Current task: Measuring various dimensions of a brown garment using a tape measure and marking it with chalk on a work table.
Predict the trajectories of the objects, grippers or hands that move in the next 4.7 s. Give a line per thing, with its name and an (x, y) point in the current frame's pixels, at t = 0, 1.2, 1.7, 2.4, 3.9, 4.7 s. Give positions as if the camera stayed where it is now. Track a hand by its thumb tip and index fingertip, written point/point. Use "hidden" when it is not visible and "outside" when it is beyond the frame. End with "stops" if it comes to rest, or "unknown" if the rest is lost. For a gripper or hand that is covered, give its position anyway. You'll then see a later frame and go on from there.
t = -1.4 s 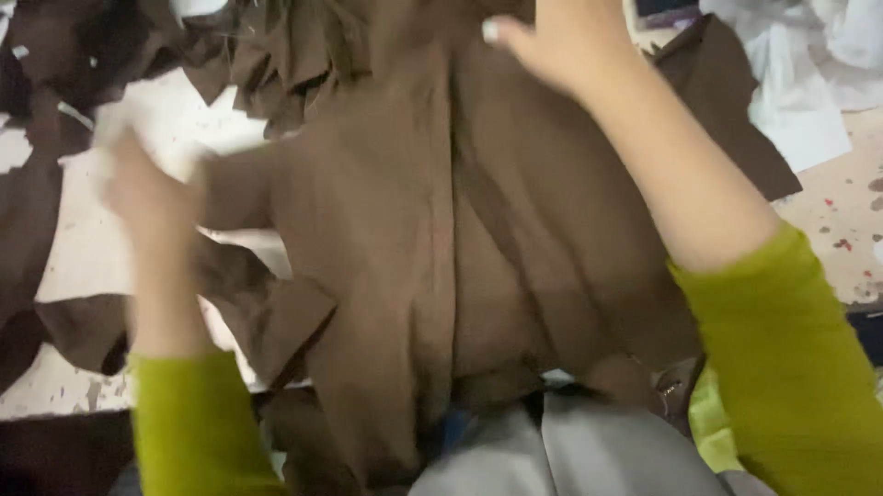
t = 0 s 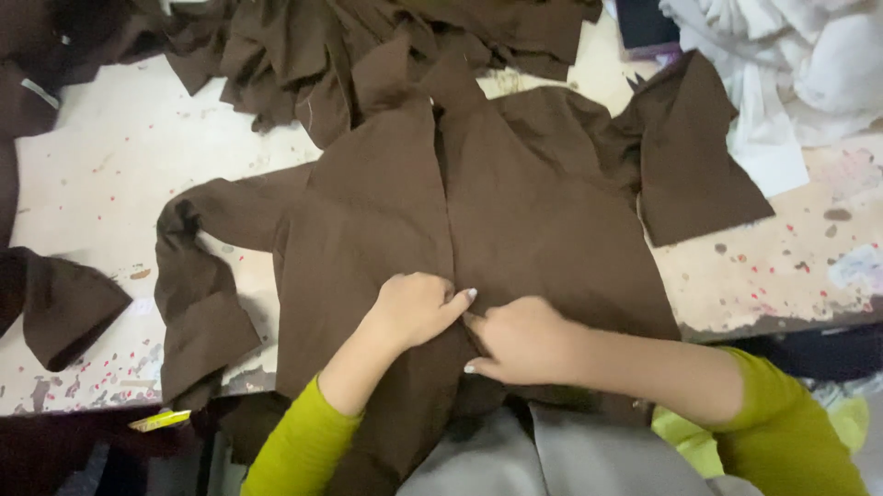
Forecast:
brown long-sleeved shirt: (453, 255) (447, 244) (469, 248) (469, 245) (470, 250) (469, 257)
left hand: (466, 290)/(443, 306) (459, 326)/(449, 303) (469, 326)/(468, 301) (476, 219)/(464, 178) (495, 255)/(482, 196) (493, 254)/(478, 195)
right hand: (477, 358)/(487, 332) (415, 104)/(431, 109) (447, 130)/(457, 125) (474, 202)/(475, 170) (622, 193)/(634, 163) (461, 144)/(478, 135)

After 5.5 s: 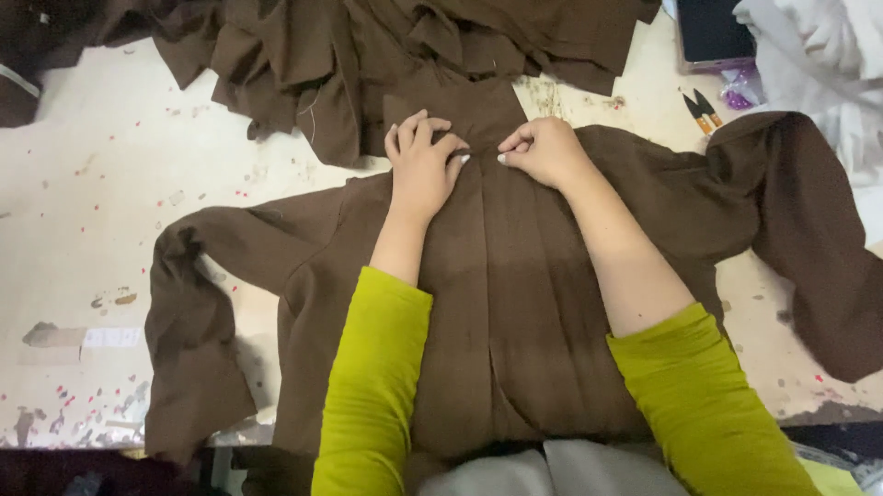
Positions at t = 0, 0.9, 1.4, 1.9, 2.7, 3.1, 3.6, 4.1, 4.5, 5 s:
brown long-sleeved shirt: (487, 292) (492, 288) (494, 287) (495, 292) (492, 311) (503, 308) (503, 306) (503, 305) (503, 309) (498, 318)
left hand: (459, 160)/(459, 152) (469, 163)/(479, 156) (477, 161)/(478, 144) (477, 161)/(493, 161) (474, 198)/(481, 179) (491, 231)/(485, 181) (493, 251)/(488, 181) (490, 247)/(486, 205) (495, 304)/(495, 247) (494, 334)/(493, 245)
right hand: (506, 163)/(505, 154) (508, 151)/(505, 153) (506, 152)/(508, 149) (499, 408)/(510, 407) (493, 404)/(483, 398) (514, 426)/(503, 419) (506, 435)/(501, 430) (504, 439)/(500, 425) (508, 445)/(506, 430) (724, 287)/(733, 300)

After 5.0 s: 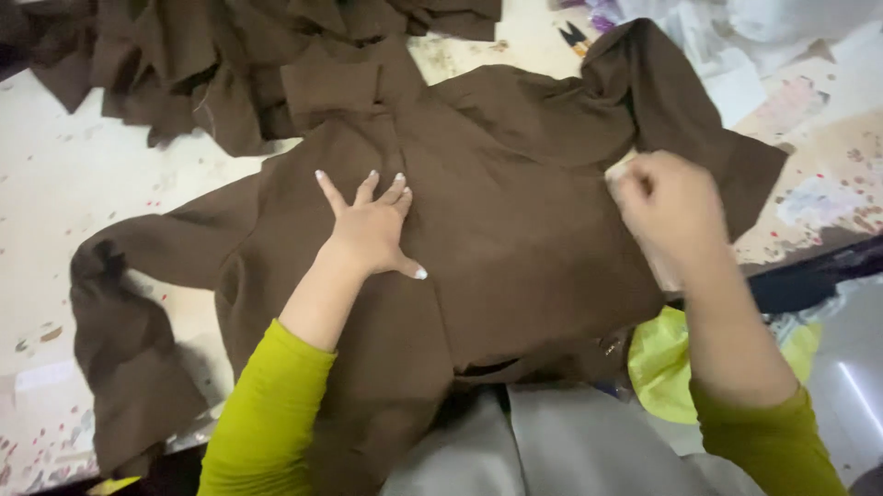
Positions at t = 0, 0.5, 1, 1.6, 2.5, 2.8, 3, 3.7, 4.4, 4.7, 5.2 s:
brown long-sleeved shirt: (424, 262) (427, 256) (439, 250) (432, 250) (436, 242) (459, 241) (459, 245) (462, 242) (459, 245) stops
left hand: (421, 277)/(406, 196) (422, 278)/(408, 197) (433, 284)/(413, 195) (432, 287)/(412, 195) (232, 266)/(216, 296) (232, 219)/(233, 223) (229, 264)/(235, 269) (265, 260)/(244, 271) (248, 281)/(230, 271) (252, 287)/(228, 268) (476, 313)/(457, 301)
right hand: (604, 184)/(617, 195) (607, 177)/(627, 139) (609, 181)/(624, 153) (469, 139)/(449, 133) (386, 237)/(384, 181) (397, 239)/(397, 181) (405, 242)/(403, 183) (405, 248)/(403, 186) (400, 243)/(399, 182) (421, 150)/(421, 116) (424, 152)/(443, 158)

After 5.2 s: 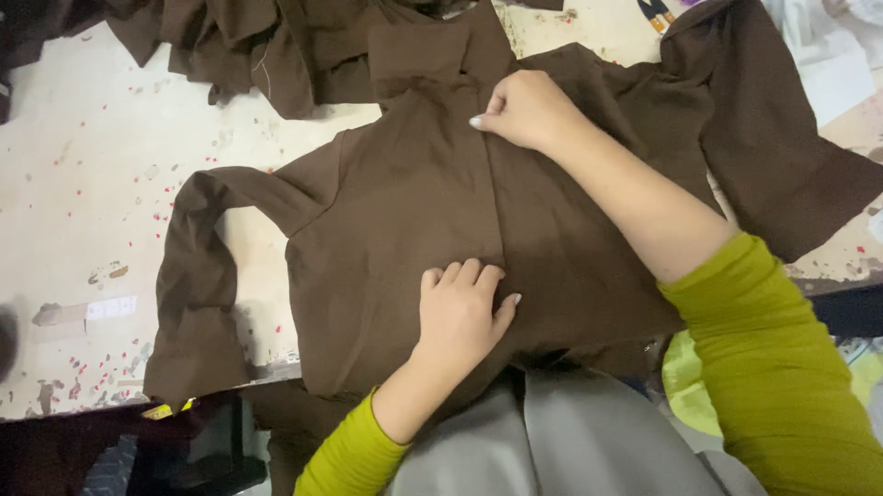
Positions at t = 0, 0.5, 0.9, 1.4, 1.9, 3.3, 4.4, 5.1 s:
multicolored tape measure: hidden hidden hidden hidden outside (469, 229) (484, 278) (462, 268)
left hand: (513, 297)/(495, 283) (496, 295)/(488, 299) (511, 277)/(497, 273) (541, 279)/(502, 212) (555, 283)/(504, 207) (358, 332)/(380, 338) (485, 287)/(495, 277) (395, 284)/(406, 291)
right hand: (476, 125)/(495, 132) (471, 135)/(493, 133) (470, 135)/(493, 135) (475, 127)/(489, 121) outside (534, 157)/(488, 96) (580, 250)/(561, 271) (558, 174)/(550, 143)

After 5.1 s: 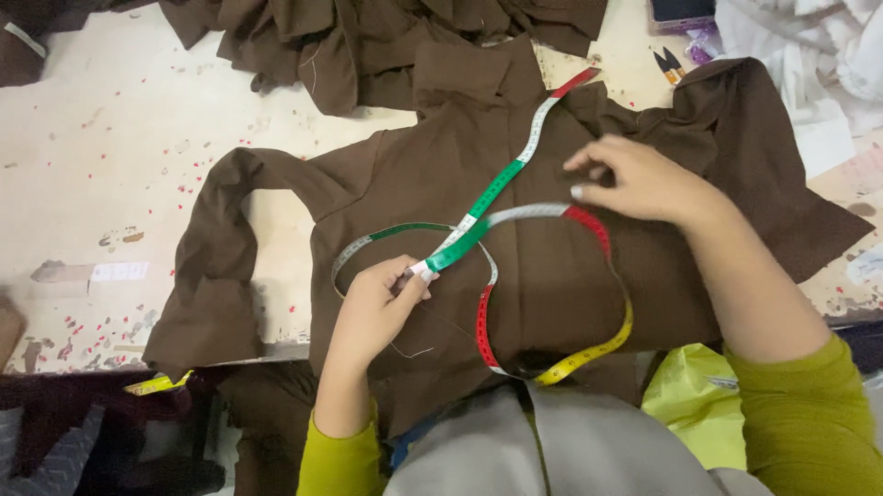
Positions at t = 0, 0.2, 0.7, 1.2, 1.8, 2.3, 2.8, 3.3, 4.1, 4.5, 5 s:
multicolored tape measure: (486, 269) (487, 269) (496, 267) (525, 317) (566, 320) (563, 289) (563, 354) (556, 335) (589, 279) (568, 265) (569, 268)
left hand: (422, 276)/(430, 284) (433, 300)/(435, 303) (399, 265)/(381, 229) (490, 305)/(495, 255) (446, 267)/(451, 261) (339, 299)/(342, 319) (400, 331)/(398, 348) (473, 292)/(462, 291) (534, 292)/(525, 254) (565, 310)/(531, 242) (566, 310)/(531, 241)
right hand: (578, 197)/(573, 169) (558, 168)/(539, 150) (563, 115)/(587, 139) (536, 287)/(522, 297) (655, 250)/(627, 266) (720, 307)/(697, 292) (582, 289)/(567, 295) (490, 295)/(473, 294) (547, 96)/(542, 113) (509, 116)/(512, 118) (514, 117)/(509, 118)

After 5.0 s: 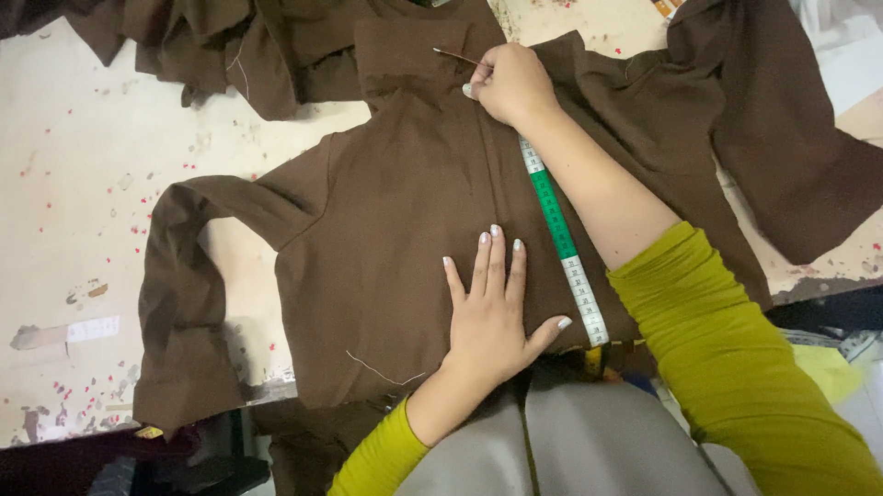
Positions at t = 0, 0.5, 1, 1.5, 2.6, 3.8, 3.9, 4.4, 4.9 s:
multicolored tape measure: (568, 255) (565, 251) (566, 249) (567, 251) (680, 274) (770, 262) (778, 270) (669, 281) (489, 163)
left hand: (567, 318)/(518, 244) (449, 94)/(458, 70) (449, 90)/(450, 77) (456, 91)/(454, 73) (464, 129)/(468, 113) (463, 128)/(468, 115) (462, 131)/(467, 116) (495, 272)/(477, 270) (517, 312)/(496, 314)
right hand: (485, 90)/(478, 92) (475, 88)/(475, 93) (486, 81)/(478, 87) (481, 81)/(476, 82) (752, 192)/(732, 183) (708, 175)/(734, 151) (709, 173)/(734, 146) (568, 200)/(557, 211) (486, 182)/(501, 187)

